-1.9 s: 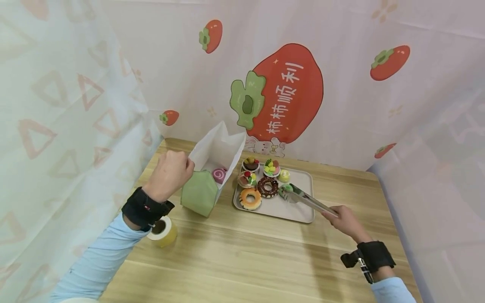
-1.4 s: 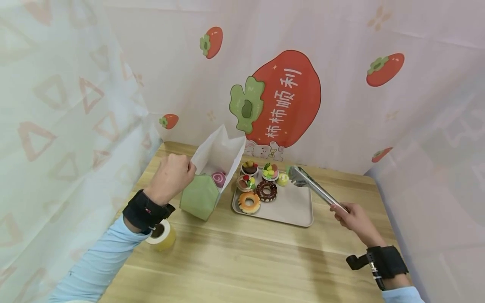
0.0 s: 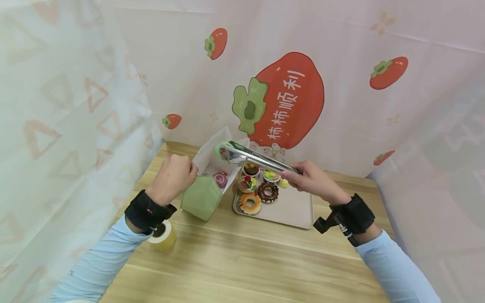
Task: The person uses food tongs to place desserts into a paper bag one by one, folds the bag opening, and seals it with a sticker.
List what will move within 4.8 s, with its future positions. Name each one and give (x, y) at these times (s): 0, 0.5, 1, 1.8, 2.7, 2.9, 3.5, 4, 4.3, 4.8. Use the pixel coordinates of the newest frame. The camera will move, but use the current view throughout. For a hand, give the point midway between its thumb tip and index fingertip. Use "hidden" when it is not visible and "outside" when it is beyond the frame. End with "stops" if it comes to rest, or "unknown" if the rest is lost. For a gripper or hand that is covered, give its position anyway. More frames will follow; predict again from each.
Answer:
metal food tongs: (259, 160) (236, 167) (225, 173) (225, 170) (284, 155) (301, 165) (307, 186) stops
small green dessert: (221, 150) (211, 165) hidden hidden (221, 184) stops
right hand: (279, 179) (254, 176) (235, 177) (234, 172) (304, 174) (320, 186) (320, 203) (315, 202) stops

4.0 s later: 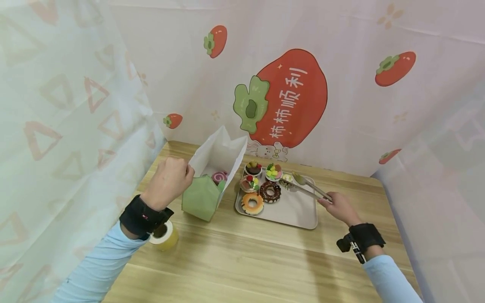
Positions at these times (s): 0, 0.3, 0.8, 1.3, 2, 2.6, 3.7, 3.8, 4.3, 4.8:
metal food tongs: (308, 188) (307, 187) (309, 187) (318, 185) (309, 168) (271, 156) (231, 171) (232, 170) (243, 157) (293, 160)
small yellow dessert: (286, 180) (287, 179) (289, 178) (295, 172) (278, 154) (235, 147) hidden hidden hidden hidden
right hand: (319, 202) (316, 202) (319, 202) (331, 202) (328, 192) (290, 178) (243, 178) (241, 176) (259, 165) (308, 182)

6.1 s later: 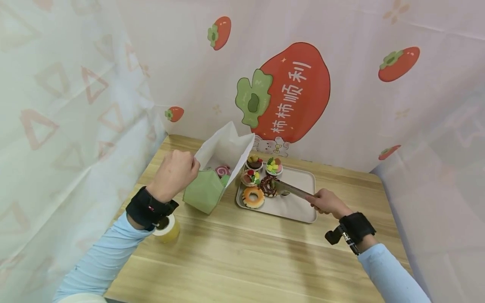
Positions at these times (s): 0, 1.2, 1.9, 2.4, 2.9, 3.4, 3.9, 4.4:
metal food tongs: (294, 190) (309, 190) (313, 175) (306, 158) (273, 151) (248, 159) (232, 161) (237, 154)
chocolate donut: (269, 186) (279, 180) (278, 162) (266, 144) (230, 148) (211, 166) (206, 169) (203, 168)
right hand: (306, 204) (328, 212) (333, 199) (330, 185) (299, 174) (266, 170) (244, 164) (256, 164)

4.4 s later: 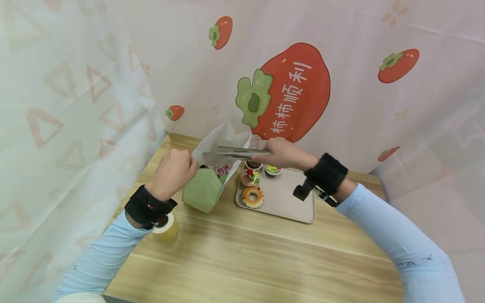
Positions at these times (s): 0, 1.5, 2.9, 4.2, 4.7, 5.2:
metal food tongs: (236, 153) (279, 200) (284, 202) (309, 162) (282, 148) (260, 149)
orange glazed donut: (253, 197) (253, 197) (256, 197) (272, 151) (241, 140) (220, 149)
right hand: (256, 163) (289, 216) (301, 221) (332, 189) (306, 173) (275, 165)

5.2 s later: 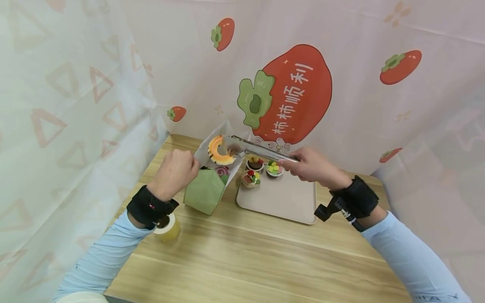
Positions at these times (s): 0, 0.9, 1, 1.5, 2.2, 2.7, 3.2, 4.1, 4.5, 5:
metal food tongs: (261, 151) (230, 158) (230, 158) (248, 148) (297, 159) (287, 187) (272, 192) (274, 199) (285, 197) (293, 182)
orange glazed donut: (221, 150) (207, 166) (209, 166) (224, 164) stops
cream cake with red and green fruit: (251, 178) (251, 178) (251, 178) (251, 178) (251, 178) (251, 178) (251, 178) (253, 181) (261, 174) (267, 159)
right hand: (276, 167) (241, 161) (241, 161) (265, 160) (315, 181) (298, 204) (283, 208) (283, 216) (294, 215) (307, 206)

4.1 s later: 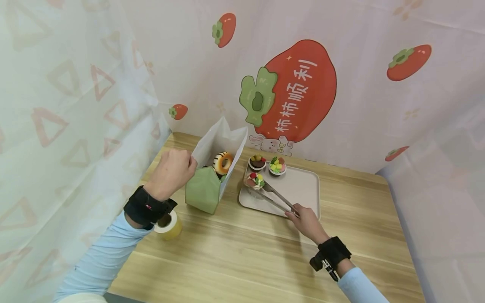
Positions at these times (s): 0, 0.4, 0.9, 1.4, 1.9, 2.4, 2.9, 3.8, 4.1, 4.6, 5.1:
metal food tongs: (276, 199) (287, 197) (296, 182) (293, 159) (260, 150) (249, 155) (234, 157) (265, 140) (297, 139) (309, 169) (303, 183)
cream cake with red and green fruit: (255, 180) (263, 174) (269, 158) (262, 129) (227, 130) (220, 145) (219, 153) (222, 167) stops
right hand: (285, 215) (296, 216) (310, 207) (309, 185) (274, 170) (260, 168) (247, 163) (276, 142) (311, 156) (324, 185) (314, 196)

